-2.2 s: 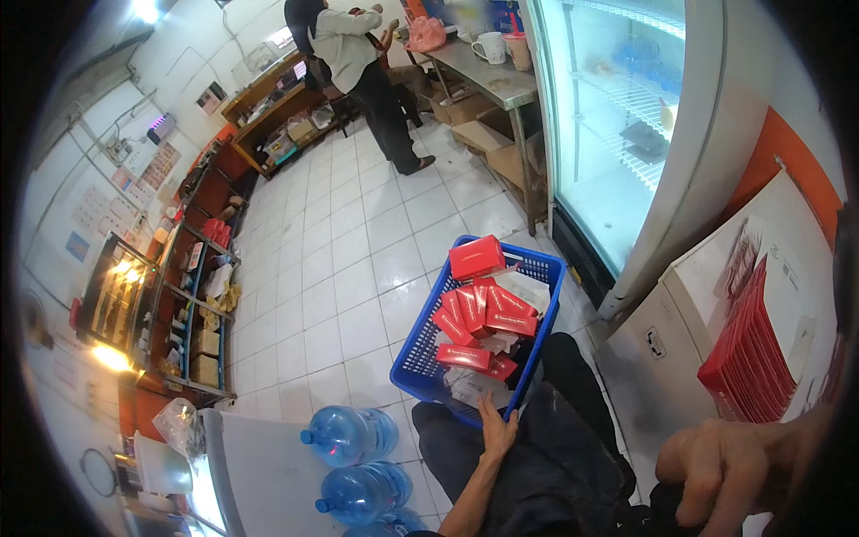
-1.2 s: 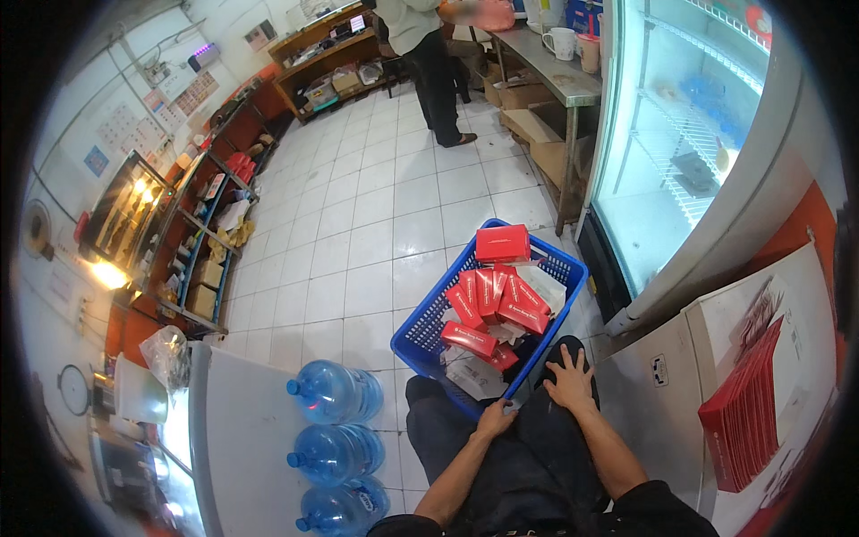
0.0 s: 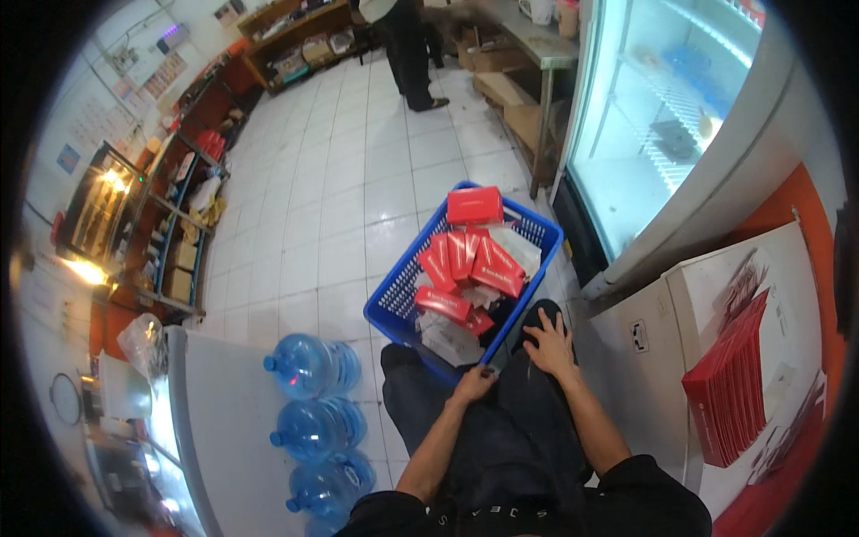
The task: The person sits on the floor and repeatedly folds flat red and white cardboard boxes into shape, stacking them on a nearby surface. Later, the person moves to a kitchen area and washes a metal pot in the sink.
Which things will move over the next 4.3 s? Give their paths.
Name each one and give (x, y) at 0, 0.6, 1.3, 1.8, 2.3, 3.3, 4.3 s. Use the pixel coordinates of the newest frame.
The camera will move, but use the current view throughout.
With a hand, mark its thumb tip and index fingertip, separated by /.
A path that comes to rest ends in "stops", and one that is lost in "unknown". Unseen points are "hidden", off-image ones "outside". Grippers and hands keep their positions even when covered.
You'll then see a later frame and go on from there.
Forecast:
red and white cardboard box: (443, 305) (430, 300) (450, 304) (532, 346) (567, 379) (834, 299) hidden
left hand: (494, 376)/(489, 369) (452, 322)/(455, 294) (486, 358)/(481, 355) (493, 360)/(482, 344) (524, 391)/(532, 361) (702, 377)/(729, 299) (583, 341)/(575, 308)
right hand: (526, 346)/(526, 330) (524, 351)/(523, 334) (531, 322)/(532, 314) (576, 348)/(577, 343) (553, 367)/(563, 350) (785, 375)/(787, 353) (792, 371)/(802, 346)

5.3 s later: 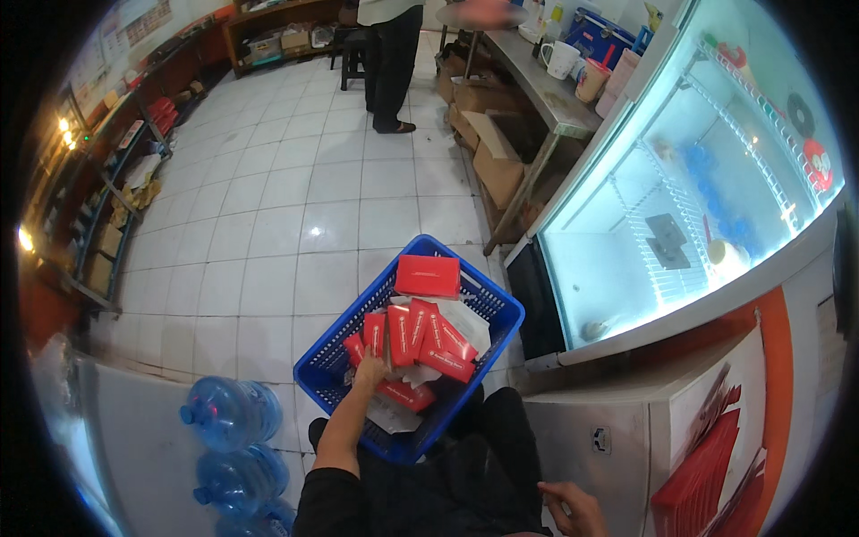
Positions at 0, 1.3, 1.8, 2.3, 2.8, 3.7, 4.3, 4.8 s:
red and white cardboard box: (374, 336) (537, 439) (524, 465) (528, 458) (503, 463) (545, 448) (749, 416) (739, 453)
red and white cardboard box: hidden (470, 490) (491, 517) (504, 513) (545, 484) (495, 483) (500, 456) (519, 438)
left hand: (381, 371)/(383, 365) (526, 524)/(542, 508) (463, 475)/(457, 439) (467, 495)/(481, 455) (499, 467)/(512, 429) (480, 501)/(467, 464) (444, 480)/(453, 448) (436, 470)/(447, 436)
right hand: (553, 498)/(546, 486) (543, 483)/(559, 451) (560, 487)/(579, 463) (500, 470)/(508, 447) (509, 527)/(491, 520) (514, 505)/(509, 490) (674, 502)/(683, 487) (710, 494)/(706, 489)

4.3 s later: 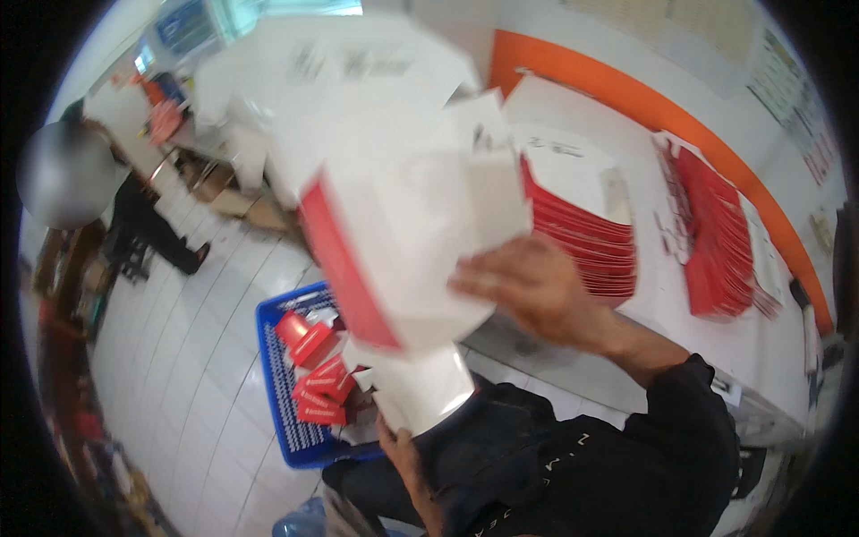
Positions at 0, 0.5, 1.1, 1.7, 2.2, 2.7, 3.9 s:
red and white cardboard box: (376, 181) (572, 172) (549, 202) (549, 202) hidden hidden hidden
red and white cardboard box: (413, 380) (410, 355) (434, 379) (350, 312) (566, 161) (571, 172) hidden
red and white cardboard box: hidden hidden hidden hidden (320, 404) (320, 404) (303, 437)
left hand: (406, 432)/(387, 406) (393, 431)/(374, 403) (396, 439)/(388, 412) (354, 418)/(316, 397) (559, 315)/(551, 256) (567, 306)/(559, 246) (310, 428)/(288, 427)
right hand: (499, 287)/(466, 274) (606, 224)/(601, 225) (480, 332)/(470, 318) (452, 390)/(423, 379) (606, 212)/(594, 206) (569, 184)/(567, 184) (450, 401)/(420, 400)

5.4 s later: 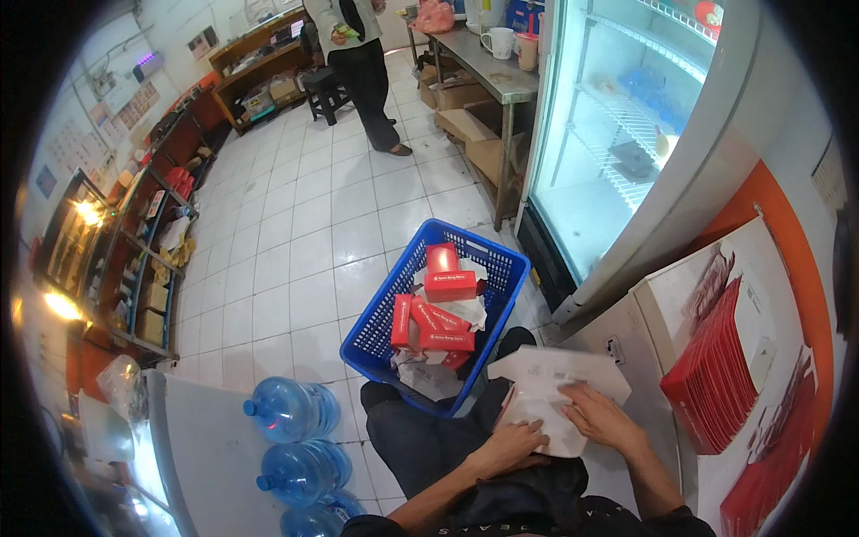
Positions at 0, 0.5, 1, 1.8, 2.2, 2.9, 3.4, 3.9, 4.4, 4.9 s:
red and white cardboard box: (554, 393) (561, 380) (559, 376) (523, 354) (521, 368) (516, 368) (501, 319) (509, 309) (540, 261) (820, 306)
left hand: (544, 462)/(546, 442) (541, 437)/(555, 428) (527, 431)/(519, 394) (493, 382)/(482, 363) (477, 386)/(477, 361) (468, 382)/(464, 351) (449, 355)/(442, 332) (480, 371)/(458, 332) (494, 348)/(445, 297) (656, 420)/(703, 375)
right hand: (565, 419)/(565, 392) (543, 387)/(554, 361) (548, 446)/(539, 435) (518, 436)/(510, 413) (532, 401)/(526, 374) (546, 368)/(550, 337) (548, 347)/(560, 324) (569, 334)/(575, 319) (551, 379)/(534, 358) (770, 358)/(768, 341)

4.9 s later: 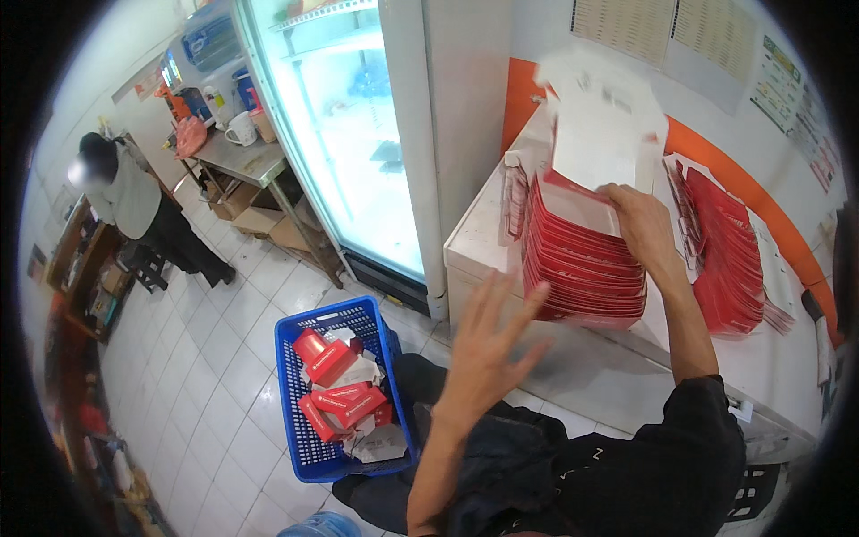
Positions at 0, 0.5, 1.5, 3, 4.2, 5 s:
blue plastic basket: (345, 389) (345, 389) (328, 397) (357, 373) stops
red and white cardboard box: (604, 128) (571, 184) hidden hidden hidden hidden
red and white cardboard box: (317, 419) (317, 419) (317, 419) (305, 445) (431, 403) (343, 358)
left hand: (543, 347)/(542, 285) (566, 324)/(583, 283) (418, 433)/(398, 432) (307, 456)/(291, 464) (384, 424)/(367, 407) (363, 425)/(342, 418)
right hand: (616, 204)/(602, 194) (592, 200)/(586, 218) (444, 411)/(428, 383) (430, 400)/(417, 378) (449, 368)/(438, 355) (422, 424)/(397, 417)

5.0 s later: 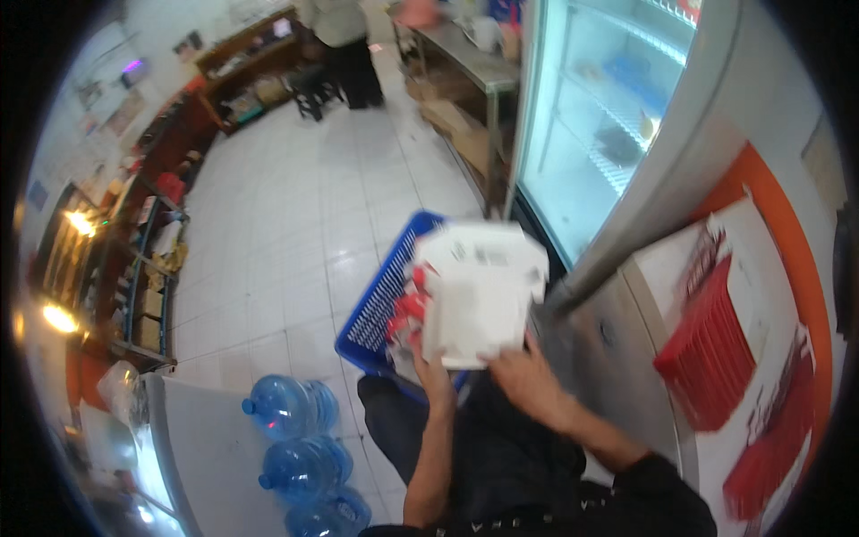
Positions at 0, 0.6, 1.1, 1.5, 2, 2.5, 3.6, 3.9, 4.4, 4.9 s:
blue plastic basket: (392, 302) (392, 302) (392, 302) (392, 302) (392, 302) (392, 302) (432, 307) stops
red and white cardboard box: (479, 289) (618, 218) (744, 299) (744, 280) (749, 296) (743, 300) hidden hidden hidden hidden
red and white cardboard box: hidden hidden (501, 324) (501, 324) (501, 324) (501, 324) (449, 320) (439, 335) (449, 284) (500, 365)
left hand: (446, 354)/(431, 335) (521, 275)/(530, 240) (678, 409)/(710, 354) (678, 410)/(709, 355) (679, 410)/(710, 356) (678, 412)/(710, 360) (460, 403)/(450, 388) (454, 404)/(440, 391) (426, 376)/(404, 372) (458, 389)/(454, 361)
right hand: (500, 391)/(486, 370) (668, 344)/(659, 336) (751, 349)/(749, 339) (745, 311)/(745, 300) (734, 318)/(723, 324) (727, 345)/(728, 303) (463, 321)/(465, 295) (453, 340)/(458, 325) (463, 324)/(461, 321) (504, 397)/(497, 378)

